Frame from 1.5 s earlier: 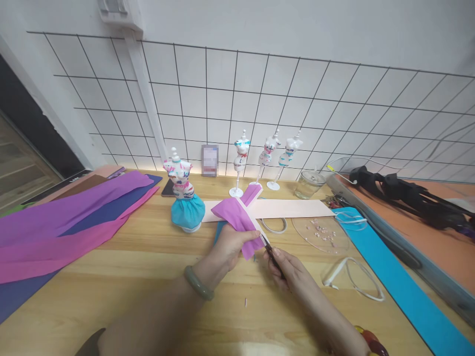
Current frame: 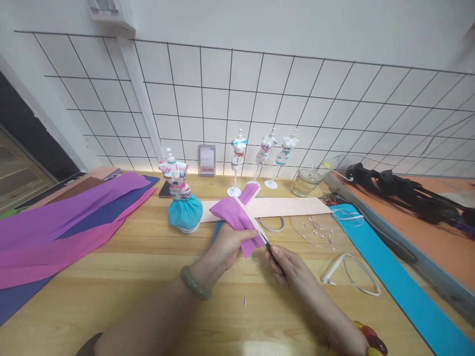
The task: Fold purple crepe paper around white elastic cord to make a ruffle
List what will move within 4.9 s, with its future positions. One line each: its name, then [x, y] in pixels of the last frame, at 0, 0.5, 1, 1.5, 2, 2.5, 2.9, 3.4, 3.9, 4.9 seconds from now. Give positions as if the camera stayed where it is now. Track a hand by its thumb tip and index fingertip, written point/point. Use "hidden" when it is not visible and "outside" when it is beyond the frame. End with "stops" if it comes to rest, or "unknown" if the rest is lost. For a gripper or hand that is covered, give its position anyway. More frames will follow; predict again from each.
purple crepe paper strip with white edge: [237, 218] [238, 217] [241, 219] [243, 221] [243, 221] [243, 221] [243, 221] [244, 220] [243, 221] [245, 225]
left hand: [262, 232]/[254, 225] [262, 231]/[254, 222] [268, 238]/[261, 232] [270, 241]/[263, 233] [271, 241]/[264, 233] [271, 241]/[263, 232] [272, 241]/[263, 232] [269, 235]/[261, 229] [264, 230]/[254, 226] [269, 238]/[260, 232]
right hand: [271, 246]/[266, 261] [272, 246]/[265, 259] [275, 245]/[272, 265] [274, 244]/[276, 269] stops

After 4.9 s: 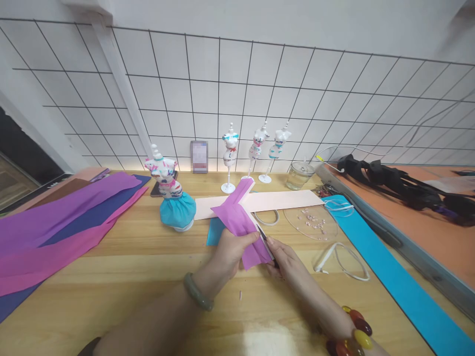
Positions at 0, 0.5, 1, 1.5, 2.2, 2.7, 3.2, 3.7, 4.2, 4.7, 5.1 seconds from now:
left hand: [263, 232]/[254, 227] [263, 232]/[255, 225] [259, 226]/[253, 224] [257, 225]/[249, 222] [262, 229]/[253, 226] [261, 228]/[253, 227] [262, 230]/[253, 228] [251, 219]/[249, 222] [255, 224]/[249, 219] [257, 226]/[250, 222] [262, 232]/[254, 228]
right hand: [266, 237]/[272, 261] [267, 237]/[272, 261] [266, 237]/[272, 259] [264, 238]/[270, 259] [265, 237]/[267, 257] [264, 237]/[267, 258] [266, 237]/[266, 257] [266, 237]/[267, 256] [266, 237]/[268, 258] [266, 239]/[264, 257] [266, 237]/[260, 252]

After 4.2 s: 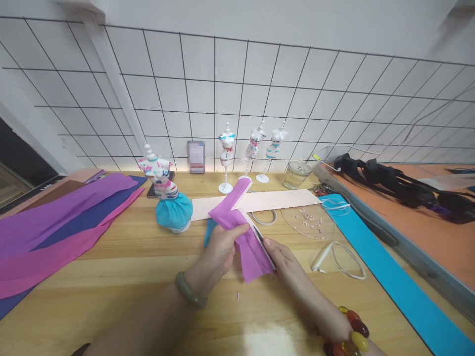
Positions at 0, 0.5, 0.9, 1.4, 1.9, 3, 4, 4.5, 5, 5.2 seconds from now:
purple crepe paper strip with white edge: [235, 221] [236, 222] [237, 226] [238, 226] [238, 227] [237, 219] [249, 233] [240, 234] [239, 227] [238, 224]
black and yellow thread snips: [263, 242] [263, 243] [263, 243] [263, 242] [263, 241] [266, 241] [288, 231] [280, 235] [282, 234] [284, 233]
left hand: [252, 224]/[245, 220] [253, 227]/[246, 223] [259, 232]/[251, 229] [258, 232]/[251, 229] [259, 233]/[251, 229] [251, 223]/[245, 217] [273, 244]/[267, 232] [254, 222]/[254, 218] [258, 228]/[253, 219] [256, 225]/[251, 215]
right hand: [262, 238]/[265, 258] [262, 239]/[261, 258] [263, 238]/[257, 253] [262, 237]/[257, 252] [262, 238]/[260, 253] [266, 236]/[265, 256] [269, 236]/[275, 220] [261, 244]/[267, 223] stops

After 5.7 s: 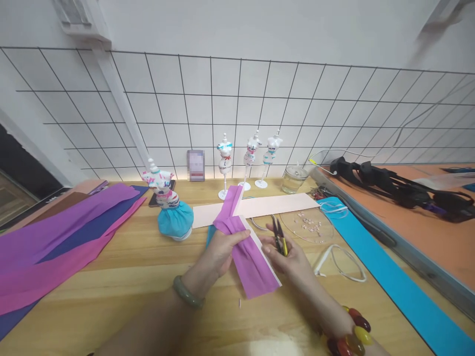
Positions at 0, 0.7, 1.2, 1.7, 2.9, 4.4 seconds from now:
purple crepe paper strip with white edge: [237, 229] [237, 230] [235, 229] [236, 229] [243, 237] [244, 237]
black and yellow thread snips: [279, 236] [282, 236] [264, 253] stops
left hand: [252, 230]/[247, 218] [253, 233]/[247, 222] [249, 227]/[242, 218] [251, 229]/[245, 223] [260, 240]/[253, 237] [262, 241]/[253, 234]
right hand: [266, 244]/[268, 226] [267, 243]/[267, 230] [266, 242]/[268, 274] [265, 242]/[266, 271] [265, 244]/[267, 271] [263, 243]/[268, 263]

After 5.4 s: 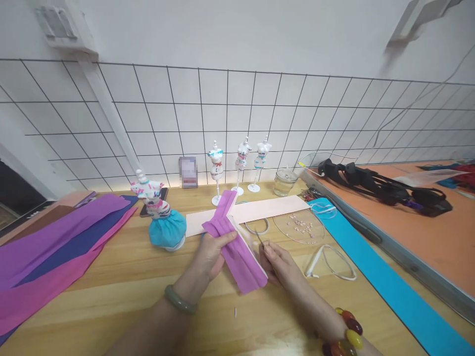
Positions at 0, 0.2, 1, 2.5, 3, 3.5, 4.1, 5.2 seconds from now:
purple crepe paper strip with white edge: [232, 244] [234, 244] [236, 258] [228, 247] [236, 254] [238, 259] stops
black and yellow thread snips: [262, 245] [281, 239] [268, 249] [254, 257] [260, 269] stops
left hand: [240, 232]/[234, 223] [247, 239]/[241, 228] [250, 244]/[248, 236] [238, 233]/[233, 223] [250, 244]/[244, 240] [254, 247]/[247, 245] stops
right hand: [263, 246]/[267, 262] [266, 243]/[275, 249] [251, 260]/[261, 254] [256, 251]/[251, 267] [257, 249]/[253, 276] stops

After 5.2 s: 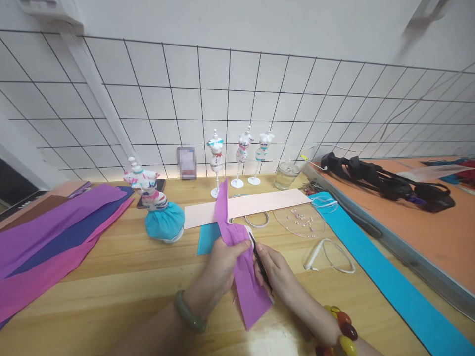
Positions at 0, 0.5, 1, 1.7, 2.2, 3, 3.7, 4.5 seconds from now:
purple crepe paper strip with white edge: [240, 254] [239, 252] [232, 248] [240, 261] [239, 262] [233, 248] [233, 250] [238, 259]
black and yellow thread snips: [259, 260] [259, 260] [262, 246] [269, 242] [268, 239] [274, 230] [256, 252] [258, 263]
long thin white-purple paper offcut: hidden hidden [257, 268] [275, 303] [283, 288] [262, 256] hidden hidden
left hand: [255, 241]/[247, 240] [255, 240]/[248, 241] [243, 230]/[237, 223] [250, 234]/[258, 235] [250, 237]/[249, 233] [242, 227]/[239, 224] [241, 226]/[236, 225] [250, 238]/[245, 234]
right hand: [258, 243]/[257, 268] [258, 243]/[255, 264] [264, 240]/[261, 257] [254, 252]/[260, 258] [253, 249]/[253, 249] [267, 234]/[260, 234] [257, 241]/[252, 261] [257, 245]/[257, 276]

